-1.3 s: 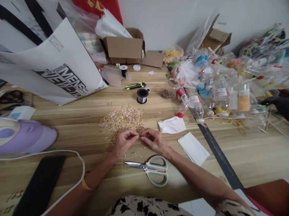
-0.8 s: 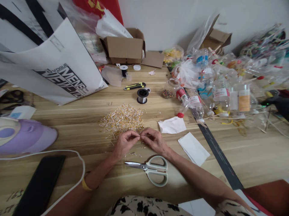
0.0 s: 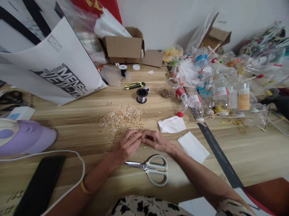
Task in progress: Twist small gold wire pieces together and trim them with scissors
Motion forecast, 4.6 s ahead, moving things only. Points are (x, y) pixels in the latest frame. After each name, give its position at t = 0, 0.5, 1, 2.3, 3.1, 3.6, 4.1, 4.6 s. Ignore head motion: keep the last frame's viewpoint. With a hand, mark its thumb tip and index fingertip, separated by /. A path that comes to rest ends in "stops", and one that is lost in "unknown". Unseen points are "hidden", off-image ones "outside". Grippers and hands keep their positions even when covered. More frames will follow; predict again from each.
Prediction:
left hand: (140, 141)/(143, 141) (141, 144)/(144, 144) (140, 139)/(141, 143) (139, 139)/(139, 141) (140, 138)/(140, 140) (139, 139)/(140, 142) (138, 140)/(139, 144) (136, 137)/(137, 140)

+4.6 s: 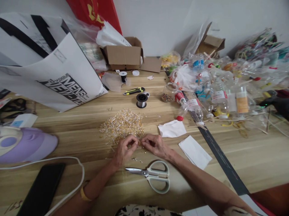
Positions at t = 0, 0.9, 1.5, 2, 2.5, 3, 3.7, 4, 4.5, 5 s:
left hand: (137, 142)/(138, 146) (137, 142)/(136, 145) (137, 144)/(138, 147) (138, 141)/(137, 144) (139, 142)/(137, 144) (137, 142)/(138, 145) (136, 141)/(139, 144) (136, 140)/(136, 143) (139, 142)/(138, 141) (138, 142)/(138, 139)
right hand: (143, 144)/(142, 146) (147, 138)/(146, 139) (140, 146)/(138, 143) (142, 143)/(142, 145) (142, 142)/(142, 144) (141, 144)/(141, 147) (141, 145)/(140, 149) (141, 143)/(141, 147) (142, 142)/(141, 144) (142, 141)/(142, 143)

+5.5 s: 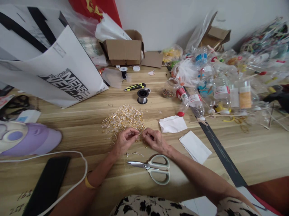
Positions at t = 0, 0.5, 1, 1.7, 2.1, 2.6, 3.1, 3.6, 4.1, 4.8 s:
scissors with cream handles: (151, 167) (151, 167) (151, 167) (151, 167) (151, 167) (151, 167) (150, 169) (155, 172) (152, 165) (157, 172)
small gold beaded wire piece: (140, 134) (140, 135) (140, 135) (139, 134) (140, 134) (137, 134) (136, 133) (132, 131) stops
left hand: (139, 137)/(139, 133) (139, 137)/(140, 138) (139, 137)/(139, 138) (138, 135)/(137, 137) (139, 137)/(139, 137) (138, 135)/(136, 135) (136, 134)/(135, 134) (132, 131)/(131, 130) (131, 129)/(130, 129) (132, 131)/(131, 133)
right hand: (144, 136)/(143, 138) (143, 137)/(142, 139) (144, 136)/(143, 139) (144, 137)/(144, 140) (145, 136)/(144, 138) (152, 146)/(149, 146) (161, 173)/(147, 162) (165, 188)/(151, 171) (156, 182)/(147, 159) (167, 184)/(152, 166)

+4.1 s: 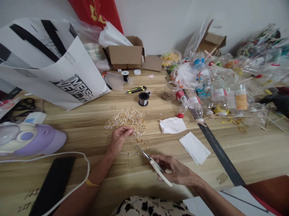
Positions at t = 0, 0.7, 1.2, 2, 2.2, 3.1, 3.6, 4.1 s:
scissors with cream handles: (154, 164) (158, 171) (155, 162) (147, 144) stops
left hand: (133, 130)/(132, 130) (135, 132)/(133, 133) (134, 130)/(132, 131) (132, 129)/(130, 130) (132, 130)/(131, 130) (136, 133)/(135, 134) stops
right hand: (158, 180)/(149, 159) (168, 182)/(153, 165) (157, 174)/(153, 161) (149, 151)/(146, 143) (149, 149)/(146, 142) (149, 146)/(147, 140) (150, 147)/(147, 142) (152, 149)/(148, 144)

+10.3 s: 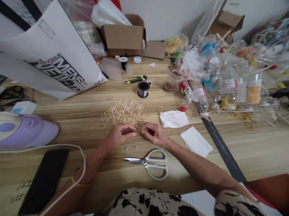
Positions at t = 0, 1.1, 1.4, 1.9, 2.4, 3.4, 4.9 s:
left hand: (137, 134)/(137, 133) (140, 128)/(138, 129) (141, 131)/(138, 131) (141, 133)/(138, 134) (139, 131)/(138, 132) stops
right hand: (142, 132)/(142, 133) (142, 134)/(139, 132) (143, 133)/(141, 132) (143, 132)/(142, 132) (146, 133)/(144, 134) (159, 121)/(158, 122) (155, 125)/(155, 126)

